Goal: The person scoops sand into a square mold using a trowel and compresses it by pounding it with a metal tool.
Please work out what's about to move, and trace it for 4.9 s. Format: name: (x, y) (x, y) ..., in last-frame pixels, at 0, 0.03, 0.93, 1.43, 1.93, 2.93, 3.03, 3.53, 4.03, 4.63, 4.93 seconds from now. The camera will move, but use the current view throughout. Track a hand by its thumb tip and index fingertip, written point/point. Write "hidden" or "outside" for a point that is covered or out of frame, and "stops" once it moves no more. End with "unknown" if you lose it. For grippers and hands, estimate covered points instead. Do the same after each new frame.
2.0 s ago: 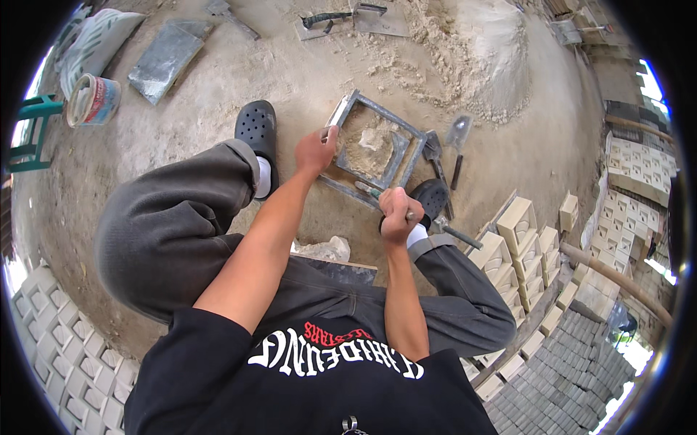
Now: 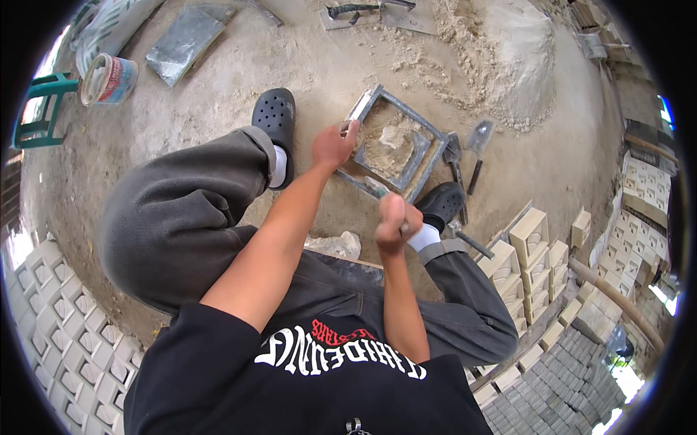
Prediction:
green-handled flat metal tamper: (384, 196) (383, 194) (404, 190) (380, 181) (396, 187) (377, 183) (371, 177) (392, 184) (395, 187) (416, 204) (420, 207)
right hand: (397, 192)/(389, 215) (395, 188)/(388, 211) (430, 175)/(415, 204) (401, 159)/(390, 189) (424, 181)/(407, 206) (394, 173)/(379, 195) (391, 163)/(379, 187) (422, 170)/(407, 199) (424, 163)/(412, 193) (446, 187)/(432, 210) (452, 194)/(438, 218)

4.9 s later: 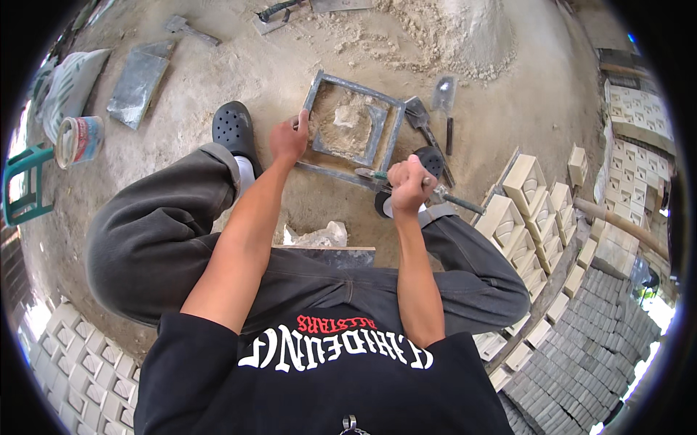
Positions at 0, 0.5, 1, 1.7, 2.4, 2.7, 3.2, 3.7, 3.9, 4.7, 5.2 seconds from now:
green-handled flat metal tamper: (387, 177) (387, 180) (384, 175) (376, 181) (361, 186) (356, 186) (360, 181) (372, 188) (376, 186) (374, 197) (367, 182)
right hand: (416, 156)/(409, 184) (418, 161)/(410, 189) (417, 158)/(409, 187) (390, 185)/(387, 204) (376, 191)/(374, 206) (369, 197)/(368, 214) (369, 192)/(368, 208) (393, 197)/(386, 214) (393, 193)/(389, 210) (377, 211)/(376, 229) (358, 202)/(361, 219)

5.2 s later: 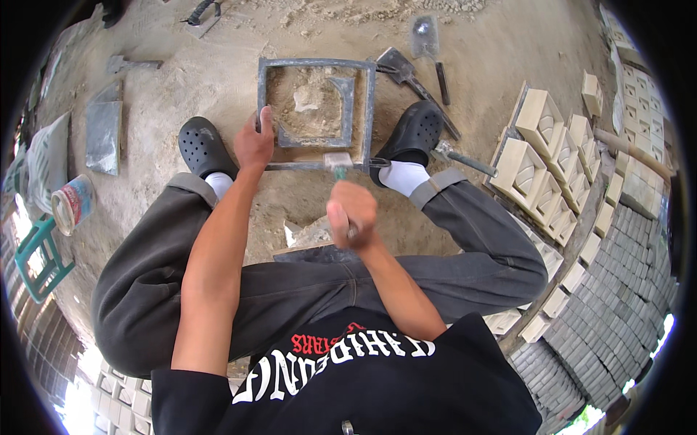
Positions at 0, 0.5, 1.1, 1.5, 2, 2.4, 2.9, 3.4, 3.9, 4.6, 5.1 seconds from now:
green-handled flat metal tamper: (341, 177) (356, 179) (371, 162) (381, 161) (372, 161) (383, 148) (344, 117) (333, 88) (369, 59) (352, 62) (359, 58)
right hand: (333, 206)/(344, 221) (361, 197)/(368, 212) (391, 164)/(395, 186) (418, 154)/(409, 176) (397, 150)/(399, 173) (420, 126)/(419, 158) (367, 91)/(373, 122) (354, 57)/(361, 85) (428, 21)/(420, 61) (375, 19)/(382, 53) (398, 20)/(395, 57)

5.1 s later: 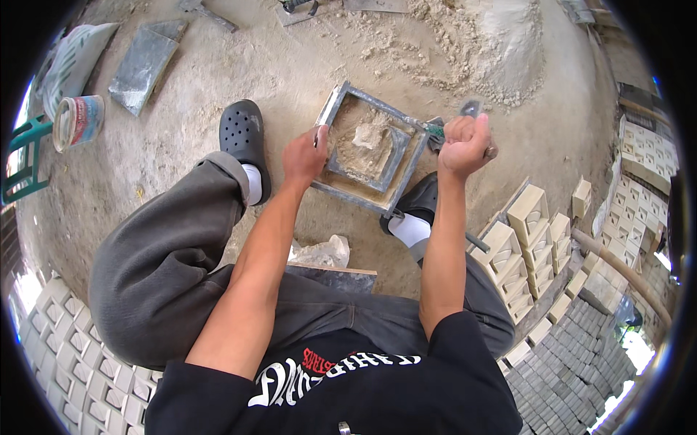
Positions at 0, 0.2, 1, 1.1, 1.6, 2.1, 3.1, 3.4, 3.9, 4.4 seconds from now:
green-handled flat metal tamper: (438, 130) (433, 138) (422, 131) (430, 133) (412, 127) (416, 121) (395, 133) (392, 126) (377, 112) (374, 103)
right hand: (482, 117)/(465, 143) (469, 121)/(455, 146) (464, 117)/(445, 139) (476, 121)/(454, 143) (449, 106)/(431, 132) (463, 101)/(445, 128) (426, 136)/(411, 155) (422, 133)/(403, 152) (416, 101)/(394, 127) (409, 78)/(385, 105)

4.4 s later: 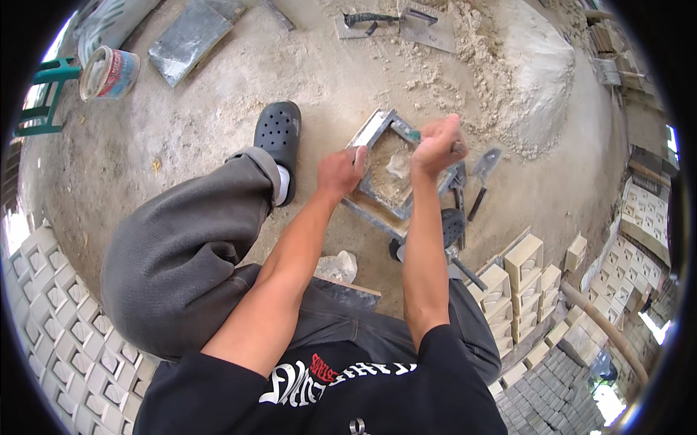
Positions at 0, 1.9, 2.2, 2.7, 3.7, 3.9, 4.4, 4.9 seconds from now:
green-handled flat metal tamper: (417, 136) (414, 142) (418, 143) (424, 157) (434, 221) (438, 228) (434, 225) hidden
gray pipe-handled tamper with block head: (465, 270) (465, 270) (465, 270) (465, 270) (465, 270) (465, 270) (464, 264) (476, 245)
left hand: (364, 149)/(359, 157) (362, 146)/(356, 160) (363, 148)/(354, 165) (362, 146)/(355, 160) (349, 139)/(335, 146) (351, 140)/(336, 147) (357, 146)/(349, 154) (356, 146)/(353, 153)
right hand: (454, 120)/(426, 140) (448, 137)/(433, 162) (449, 132)/(439, 159) (469, 144)/(454, 171) (446, 237)/(438, 233) (450, 243)/(434, 239) (493, 261)/(480, 266) (528, 240)/(500, 253)

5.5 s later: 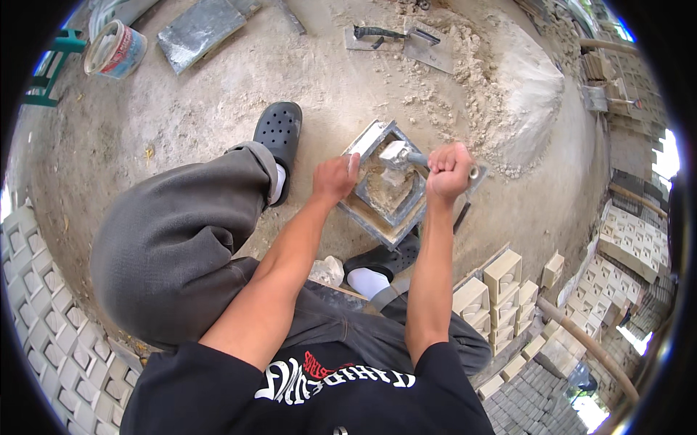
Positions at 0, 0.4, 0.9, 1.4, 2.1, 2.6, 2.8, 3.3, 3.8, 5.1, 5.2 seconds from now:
gray pipe-handled tamper with block head: (423, 161) (426, 159) (415, 156) (422, 166) (413, 164) (420, 166) (409, 165) (433, 150) (420, 158) (429, 163) (429, 165)
right hand: (463, 146)/(455, 168) (462, 148)/(450, 169) (450, 142)/(438, 162) (454, 153)/(439, 170) (445, 153)/(431, 171) (450, 152)/(435, 172) (437, 149)/(422, 168) (464, 134)/(451, 154) (455, 138)/(442, 158) (466, 154)/(457, 178) (463, 156)/(456, 178)

